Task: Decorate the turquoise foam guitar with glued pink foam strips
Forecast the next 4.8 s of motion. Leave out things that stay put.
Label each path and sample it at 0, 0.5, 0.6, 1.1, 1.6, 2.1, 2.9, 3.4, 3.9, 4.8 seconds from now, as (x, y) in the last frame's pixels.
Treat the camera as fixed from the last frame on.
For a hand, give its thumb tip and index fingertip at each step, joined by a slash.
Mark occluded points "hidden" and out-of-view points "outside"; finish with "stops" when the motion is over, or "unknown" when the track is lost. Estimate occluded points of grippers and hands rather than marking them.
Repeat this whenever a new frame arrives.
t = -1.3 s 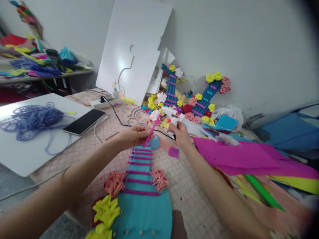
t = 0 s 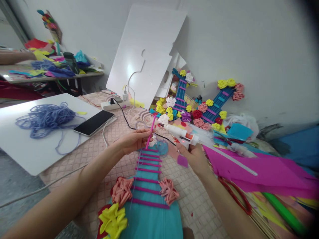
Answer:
white hot glue gun: (181, 135) (174, 145) (173, 146) (171, 147) (172, 145) (176, 141) (185, 134) (189, 131) (183, 136) (171, 146)
thin pink foam strip: (151, 132) (148, 130) (147, 130) (147, 131) (147, 130) (150, 132) (153, 137) (153, 139) (152, 136) (149, 132)
left hand: (152, 134)/(153, 133) (149, 130)/(148, 130) (148, 130)/(148, 130) (148, 130)/(147, 130) (148, 131)/(148, 130) (150, 134)/(150, 134) (153, 139)/(153, 138) (153, 141)/(153, 140) (152, 139)/(152, 138) (149, 134)/(149, 132)
right hand: (177, 143)/(173, 139) (171, 153)/(169, 153) (171, 154)/(168, 152) (169, 155)/(166, 150) (169, 153)/(167, 152) (172, 149)/(167, 144) (180, 140)/(176, 142) (183, 138)/(179, 144) (178, 143)/(173, 141) (168, 155)/(163, 149)

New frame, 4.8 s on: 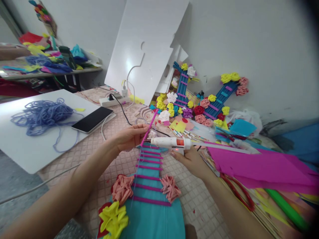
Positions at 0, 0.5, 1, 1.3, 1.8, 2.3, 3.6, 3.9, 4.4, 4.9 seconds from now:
white hot glue gun: (173, 143) (186, 129) (197, 127) stops
thin pink foam strip: (150, 128) (149, 125) (177, 203) (167, 206) (161, 214) (158, 217) (176, 223) (168, 216) (164, 216) (163, 214)
left hand: (150, 130)/(149, 128) (150, 129)/(148, 129) (167, 217)/(171, 219) (162, 214)/(166, 217) (156, 220)/(156, 225) (149, 224)/(152, 230) (167, 234)/outside (161, 228)/(159, 233) (155, 228)/(157, 235) (153, 225)/(154, 232)
right hand: (170, 152)/(164, 146) (182, 141)/(180, 148) (194, 135)/(189, 138) (194, 135)/(190, 137) (195, 136)/(190, 137) (193, 136)/(190, 136) (194, 137)/(190, 139) stops

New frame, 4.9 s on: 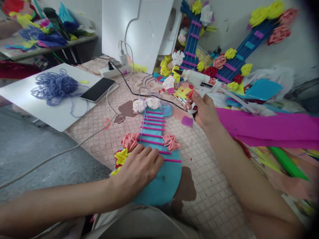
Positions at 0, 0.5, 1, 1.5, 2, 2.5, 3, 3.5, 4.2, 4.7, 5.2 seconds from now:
white hot glue gun: (198, 82) (199, 81) (199, 81) (199, 81) (198, 81) (198, 84) (177, 86) (165, 81) stops
thin pink foam strip: (163, 160) (159, 160) (157, 159) (164, 161) (154, 159) (138, 151) stops
turquoise foam guitar with flowers: (159, 156) (159, 156) (159, 156) (159, 156) (159, 156) (159, 156) (159, 156) (159, 156) (159, 156) (150, 160) (140, 156)
left hand: (154, 163)/(155, 167) (149, 163)/(153, 165) (149, 162)/(152, 164) (157, 173)/(162, 171) (157, 183)/(163, 181) (136, 136)/(139, 134) (129, 118)/(130, 120) (134, 120)/(135, 123) (133, 125)/(133, 122) (118, 185)/(116, 143) (108, 174)/(108, 140)
right hand: (194, 92)/(191, 98) (195, 92)/(190, 96) (195, 93)/(190, 96) (194, 91)/(189, 98) (193, 92)/(189, 98) (192, 93)/(189, 97) (176, 94)/(176, 96) (160, 91)/(162, 88) (189, 127)/(189, 115) (169, 205)/(179, 164) (158, 194)/(167, 160)

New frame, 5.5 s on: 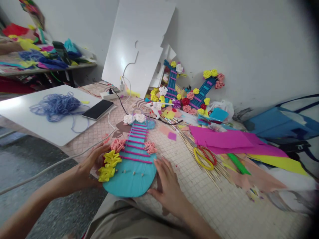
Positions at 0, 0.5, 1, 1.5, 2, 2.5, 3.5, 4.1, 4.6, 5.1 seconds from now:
wide pink foam sheet strip: (229, 141) (229, 141) (227, 140) (217, 133) (204, 163) (192, 169) (198, 172) (200, 174) stops
left hand: (103, 179)/(109, 146) (116, 175)/(121, 164) (186, 189)/(190, 191) (187, 189)/(191, 191) (190, 175)/(183, 154) (175, 171)/(177, 162) (171, 169)/(175, 162) (170, 173)/(176, 166) (168, 170)/(172, 160) (184, 184)/(191, 182)
right hand: (148, 193)/(155, 161) (183, 171)/(179, 174) (215, 148)/(209, 139) (227, 135)/(225, 134) (196, 179)/(192, 177) (212, 163)/(209, 155) (231, 173)/(238, 164) (233, 177)/(230, 170) (227, 173)/(225, 167) (212, 163)/(207, 160)

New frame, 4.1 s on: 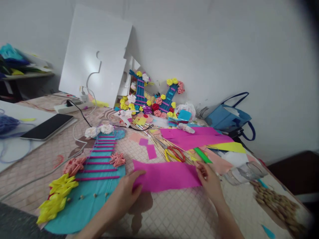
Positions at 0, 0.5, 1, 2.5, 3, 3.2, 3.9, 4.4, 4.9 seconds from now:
wide pink foam sheet strip: (167, 176) (166, 176) (164, 177) (162, 181) stops
wooden skewer stick: hidden hidden hidden (164, 143) (165, 163) (147, 183) (149, 189) (152, 189) (147, 190)
left hand: (138, 184)/(145, 173) (136, 181)/(141, 168) (155, 191)/(162, 187) (157, 197)/(162, 195) (155, 212)/(159, 211) (150, 223)/(154, 221) (146, 210)/(152, 199) (151, 205)/(156, 198) (153, 215)/(158, 210)
right hand: (197, 169)/(196, 164) (193, 168)/(191, 162) (179, 162)/(175, 159) (172, 148)/(170, 146) (176, 168)/(172, 166) (170, 182)/(165, 183) (178, 186)/(173, 183) (182, 181)/(178, 179) (165, 185)/(165, 189)

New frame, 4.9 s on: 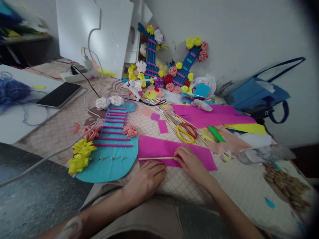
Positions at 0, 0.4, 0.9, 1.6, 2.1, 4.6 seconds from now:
wooden skewer stick: (158, 159) (140, 150) (117, 154) (116, 154) (140, 148) (161, 143)
red cutters with white-wrapped handle: (201, 105) (201, 105) (201, 105) (201, 105) (201, 105) (201, 153)
left hand: (164, 179)/(168, 175) (155, 183)/(161, 181) (139, 187)/(146, 182) (140, 189)/(147, 183) (146, 179)/(153, 175) (164, 152)/(165, 150)
right hand: (176, 157)/(175, 160) (162, 154)/(159, 156) (138, 154)/(135, 157) (137, 155)/(134, 155) (157, 152)/(157, 154) (199, 151)/(191, 144)

